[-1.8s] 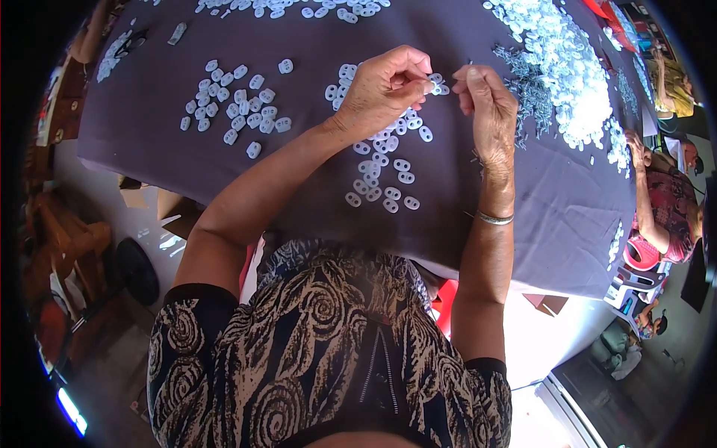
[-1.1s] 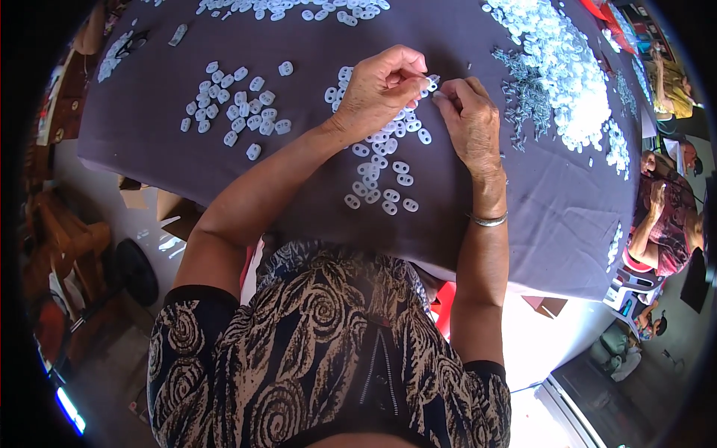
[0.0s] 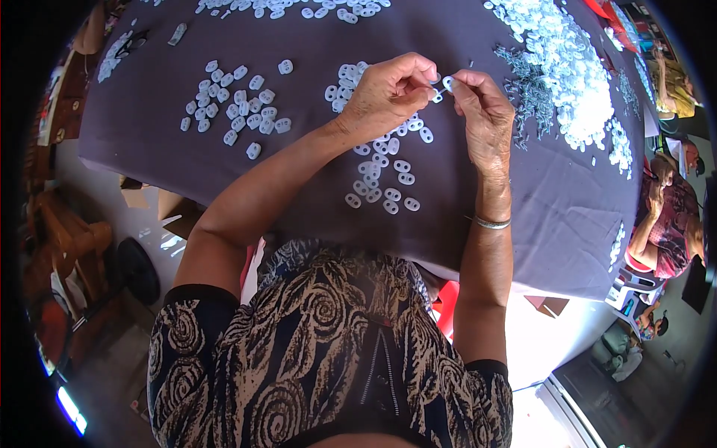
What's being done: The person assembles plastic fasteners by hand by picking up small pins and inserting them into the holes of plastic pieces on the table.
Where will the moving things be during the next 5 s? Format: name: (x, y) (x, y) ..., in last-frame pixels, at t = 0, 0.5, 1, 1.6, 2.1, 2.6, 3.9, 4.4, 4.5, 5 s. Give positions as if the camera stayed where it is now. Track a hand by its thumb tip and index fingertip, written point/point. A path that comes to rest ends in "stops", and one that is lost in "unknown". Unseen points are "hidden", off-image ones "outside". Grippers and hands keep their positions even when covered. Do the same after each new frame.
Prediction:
white oval two-hole plastic piece: (449, 84) (446, 86) (438, 83) (440, 86) (437, 87) (438, 96) (437, 100) (441, 102) (441, 103) hidden
left hand: (431, 95)/(434, 80) (432, 95)/(435, 79) (430, 91)/(432, 78) (429, 88)/(431, 78) (432, 87)/(433, 77) (434, 89)/(438, 81) (427, 95)/(436, 84) (428, 95)/(439, 82) (429, 91)/(440, 82) (441, 91)/(451, 104)
right hand: (456, 84)/(454, 77) (453, 86)/(450, 79) (441, 88)/(445, 83) (433, 95)/(445, 81) (429, 97)/(440, 80) (421, 100)/(438, 93) (414, 102)/(432, 98) (416, 102)/(436, 97) (416, 102)/(435, 97) (406, 111)/(407, 97)

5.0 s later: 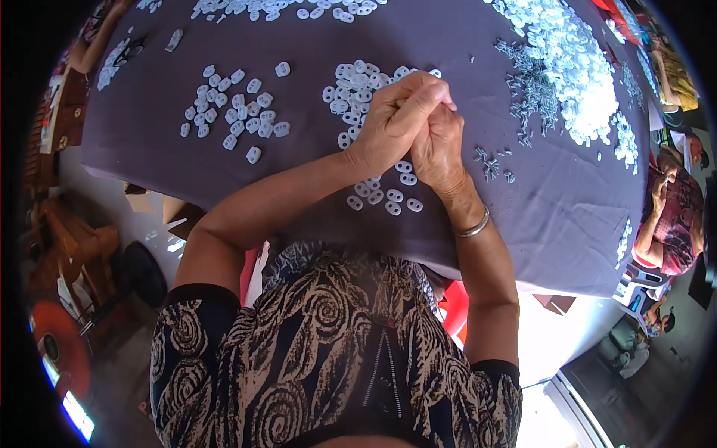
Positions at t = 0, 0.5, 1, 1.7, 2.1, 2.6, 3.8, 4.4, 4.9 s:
white two-hole plastic fastener base: hidden hidden hidden hidden hidden (434, 88) (431, 86) (416, 75) (429, 84)
small metal pin: (472, 59) (472, 59) (472, 59) (472, 59) (472, 59) (472, 59) (472, 59) (460, 65) (449, 71)
left hand: (442, 90)/(452, 103) (430, 83)/(441, 98) (442, 82)/(443, 67) (292, 96)/(288, 87) (367, 86)/(368, 65) (424, 84)/(432, 72) (425, 89)/(429, 69) (417, 78)/(417, 55) (425, 87)/(426, 63)
right hand: (407, 111)/(408, 96) (401, 113)/(405, 96) (422, 88)/(426, 83) (429, 106)/(434, 103) (418, 100)/(424, 96) (439, 89)/(434, 85) (443, 87)/(437, 89) (473, 56)/(481, 57) (456, 69)/(449, 70)

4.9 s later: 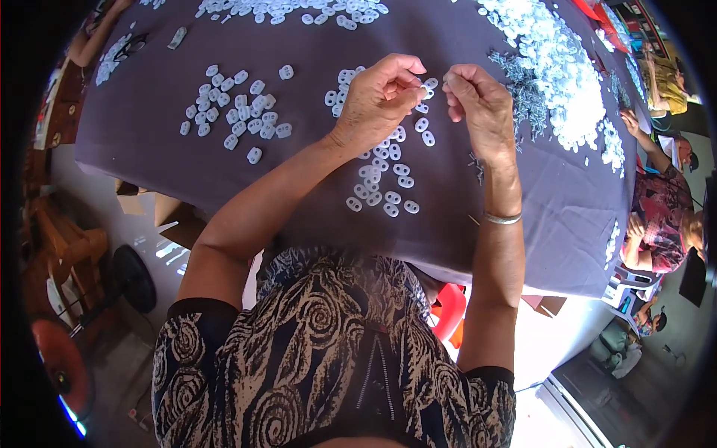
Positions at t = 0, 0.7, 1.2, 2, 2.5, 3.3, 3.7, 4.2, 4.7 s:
white oval two-hole plastic piece: (421, 124) (421, 124) (421, 124) (421, 124) (421, 124) (431, 126) (435, 127) (447, 113) (456, 95)
small metal pin: (446, 80) (434, 91) (430, 91) (427, 92) (429, 97) (422, 87) (420, 87) (421, 86) (430, 98)
left hand: (423, 94)/(425, 72) (426, 104)/(430, 80) (425, 106)/(429, 82) (422, 103)/(426, 84) (426, 102)/(430, 84) (419, 90)/(419, 75) (418, 94)/(419, 78) (420, 94)/(421, 78) (428, 105)/(430, 86)
right hand: (452, 78)/(446, 79) (443, 89)/(437, 90) (439, 94)/(435, 92) (433, 94)/(432, 96) (450, 90)/(442, 90) (430, 128)/(435, 123) (439, 129)/(437, 122) (451, 109)/(456, 107) (463, 93)/(462, 91)

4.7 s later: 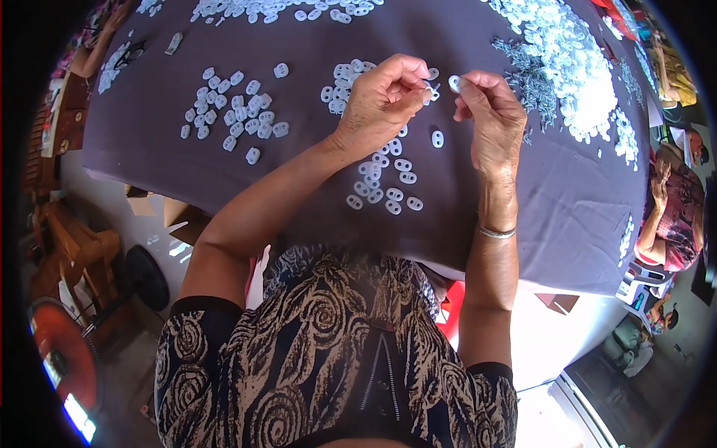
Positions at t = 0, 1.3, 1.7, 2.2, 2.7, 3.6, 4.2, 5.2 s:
white oval two-hole plastic piece: (456, 84) hidden (445, 88) (444, 87) (446, 87) (449, 87) (447, 88) (442, 89)

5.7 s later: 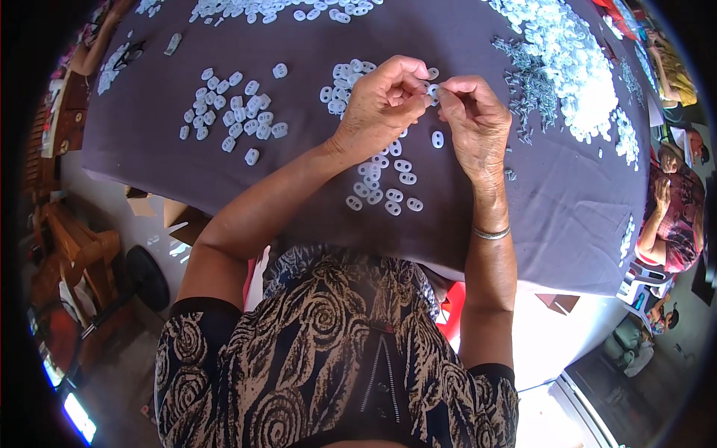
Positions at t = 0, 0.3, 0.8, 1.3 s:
right hand: (441, 93)/(444, 88) (431, 107)/(440, 86) (430, 104)/(440, 84) (417, 112)/(433, 92)

